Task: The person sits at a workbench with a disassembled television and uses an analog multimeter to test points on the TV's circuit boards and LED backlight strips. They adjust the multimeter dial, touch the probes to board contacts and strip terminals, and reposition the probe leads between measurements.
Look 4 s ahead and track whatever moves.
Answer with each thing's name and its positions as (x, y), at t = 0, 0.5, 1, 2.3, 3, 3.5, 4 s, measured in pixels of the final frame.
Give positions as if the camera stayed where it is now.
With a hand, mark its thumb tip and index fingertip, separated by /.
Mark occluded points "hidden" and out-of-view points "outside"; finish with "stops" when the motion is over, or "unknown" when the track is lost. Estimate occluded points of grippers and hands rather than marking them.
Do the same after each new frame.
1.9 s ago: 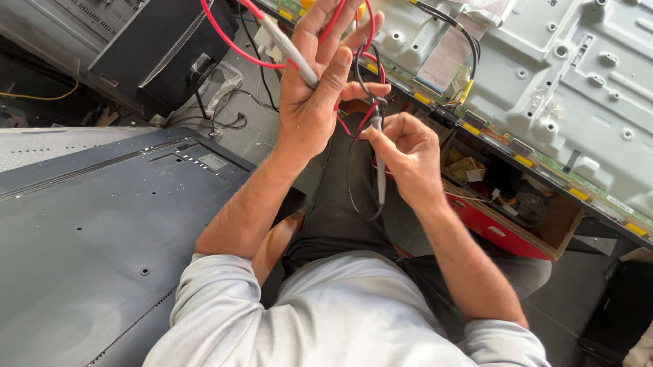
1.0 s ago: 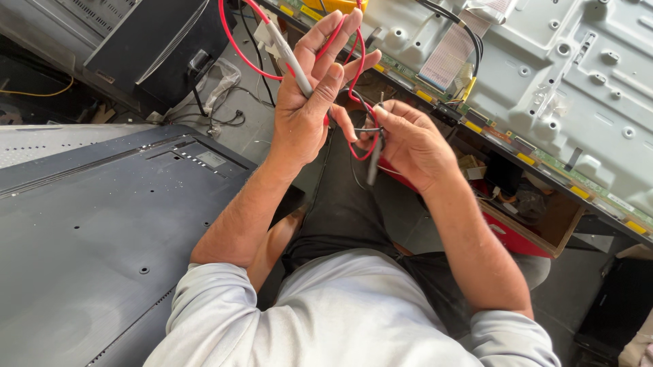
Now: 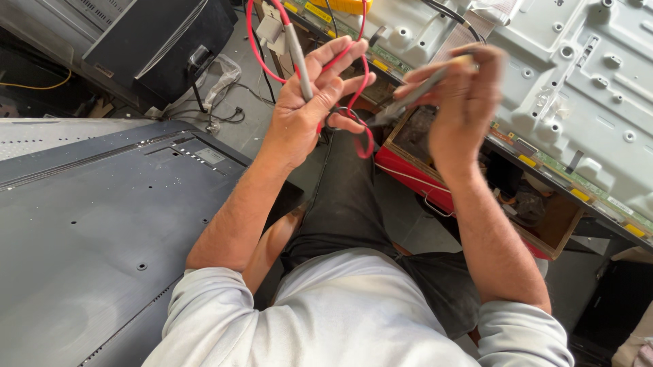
grey multimeter probe with red lead: (299, 63) (191, 65) (145, 65) (221, 134) (252, 122) (269, 124) (317, 129)
grey multimeter probe with black lead: (418, 93) (628, 102) hidden outside (649, 82) (651, 83) (607, 84)
left hand: (336, 81)/(343, 37) (227, 54)/(230, 28) (178, 46)/(187, 30) (223, 83)/(243, 69) (258, 84)/(281, 70) (279, 88)/(302, 71) (344, 101)/(335, 51)
right hand: (463, 59)/(453, 58) outside/(641, 71) unknown

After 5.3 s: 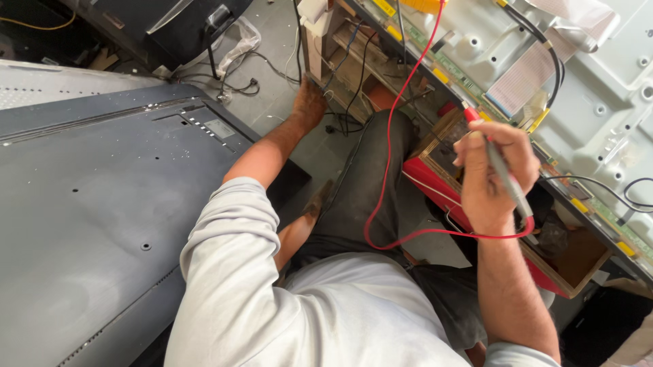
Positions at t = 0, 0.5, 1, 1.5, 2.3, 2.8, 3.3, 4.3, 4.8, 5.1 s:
grey multimeter probe with red lead: (497, 163) (431, 155) (351, 148) (363, 149) (315, 214) (315, 195) (322, 193) (371, 138) (402, 137) (474, 165)
black power cord with plug: (299, 46) (284, 34) (290, 77) (233, 200) (300, 111) (294, 109) outside (229, 19) (267, 19) outside
left hand: (326, 104)/(328, 88) (329, 123)/(329, 121) (267, 64)/(270, 77) (178, 76)/(189, 88) (323, 32)/(326, 29) outside outside outside outside outside
right hand: (478, 132)/(478, 131) (408, 132)/(403, 120) (332, 140)/(330, 128) (356, 148)/(345, 127) (311, 215)/(301, 203) (321, 197)/(301, 182) (321, 196)/(307, 179) (348, 133)/(344, 110) (383, 125)/(378, 106) (450, 146)/(458, 113)

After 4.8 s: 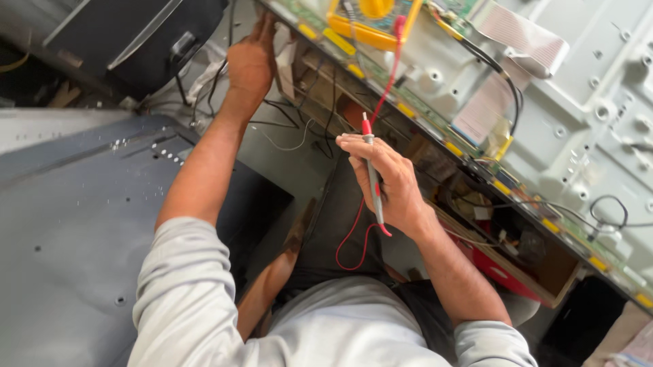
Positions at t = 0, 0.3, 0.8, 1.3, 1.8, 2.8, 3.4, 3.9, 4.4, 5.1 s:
grey multimeter probe with red lead: (372, 171) (444, 196) (488, 166) (486, 142) (486, 138) (508, 137) (505, 136) (506, 135) (506, 135) (518, 151)
black power cord with plug: (222, 66) (242, 50) stops
left hand: (274, 27)/outside (288, 27)/outside (326, 68)/(291, 31) (376, 97)/(312, 49) (389, 113)/(315, 51) (360, 29)/outside (376, 10)/outside outside/(366, 1) (382, 16)/outside (373, 19)/(356, 3)
right hand: (352, 160)/(345, 144) (419, 179)/(424, 146) (469, 139)/(484, 128) (463, 120)/(473, 110) (463, 117)/(470, 109) (486, 114)/(489, 106) (482, 112)/(485, 105) (484, 113)/(487, 105) (484, 114)/(488, 105) (495, 128)/(501, 119)

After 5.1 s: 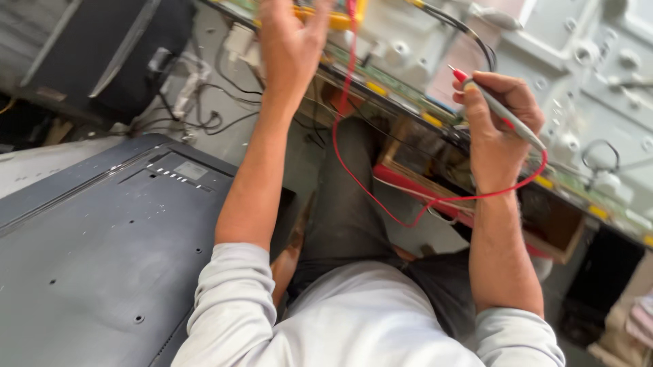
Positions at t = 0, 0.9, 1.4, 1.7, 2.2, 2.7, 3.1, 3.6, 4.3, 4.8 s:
grey multimeter probe with red lead: (499, 109) (508, 166) (502, 169) (502, 170) (501, 167) (497, 156) (498, 157) (497, 155) (497, 156) (495, 163)
left hand: outside (376, 135)/(370, 111) (379, 140)/(370, 112) (378, 141)/(370, 112) (378, 139)/(372, 109) (379, 133)/(370, 104) (379, 133)/(372, 105) (379, 133)/(372, 104) (378, 133)/(372, 105) (378, 138)/(372, 110)
right hand: (471, 89)/(476, 79) (477, 137)/(482, 143) (470, 141)/(478, 144) (470, 142)/(477, 145) (472, 139)/(478, 141) (470, 132)/(475, 134) (469, 132)/(474, 132) (467, 132)/(474, 133) (469, 131)/(474, 132) (465, 136)/(473, 138)

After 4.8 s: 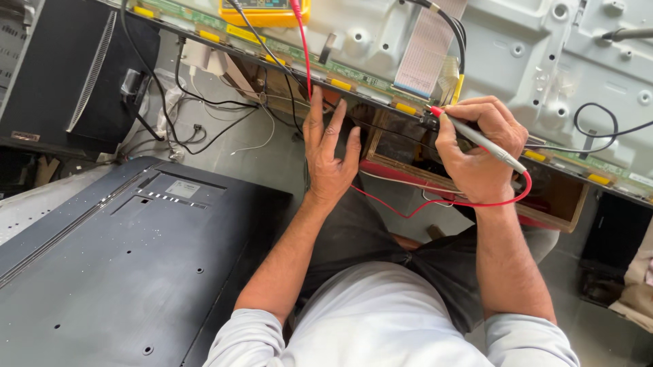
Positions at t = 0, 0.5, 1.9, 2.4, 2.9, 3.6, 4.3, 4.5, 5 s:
grey multimeter probe with red lead: (479, 139) (478, 141) (482, 132) (471, 126) (462, 123) (462, 120) (457, 119) (456, 118) (462, 117)
left hand: (356, 130)/(343, 101) (355, 131)/(342, 104) (357, 120)/(342, 97) (362, 127)/(345, 100) (371, 130)/(348, 99) stops
right hand: (443, 115)/(451, 116) (445, 115)/(452, 118) (451, 111)/(456, 111) (434, 103)/(440, 98) (428, 106)/(429, 103) stops

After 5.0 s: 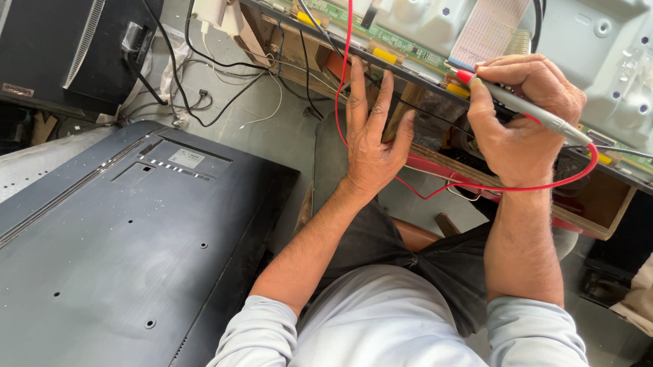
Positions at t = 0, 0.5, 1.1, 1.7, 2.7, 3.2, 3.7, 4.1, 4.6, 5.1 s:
grey multimeter probe with red lead: (523, 106) (514, 102) (505, 87) (498, 88) (501, 85) (499, 85) (498, 85) (496, 81) stops
right hand: (484, 86)/(485, 83) (475, 79)/(478, 74) (463, 63)/(462, 63) (458, 66)/(460, 66) (461, 65)/(461, 65) (459, 66)/(459, 66) (455, 64)/(458, 65) (453, 58)/(459, 59) (452, 59)/(455, 54) (456, 60)/(461, 62)

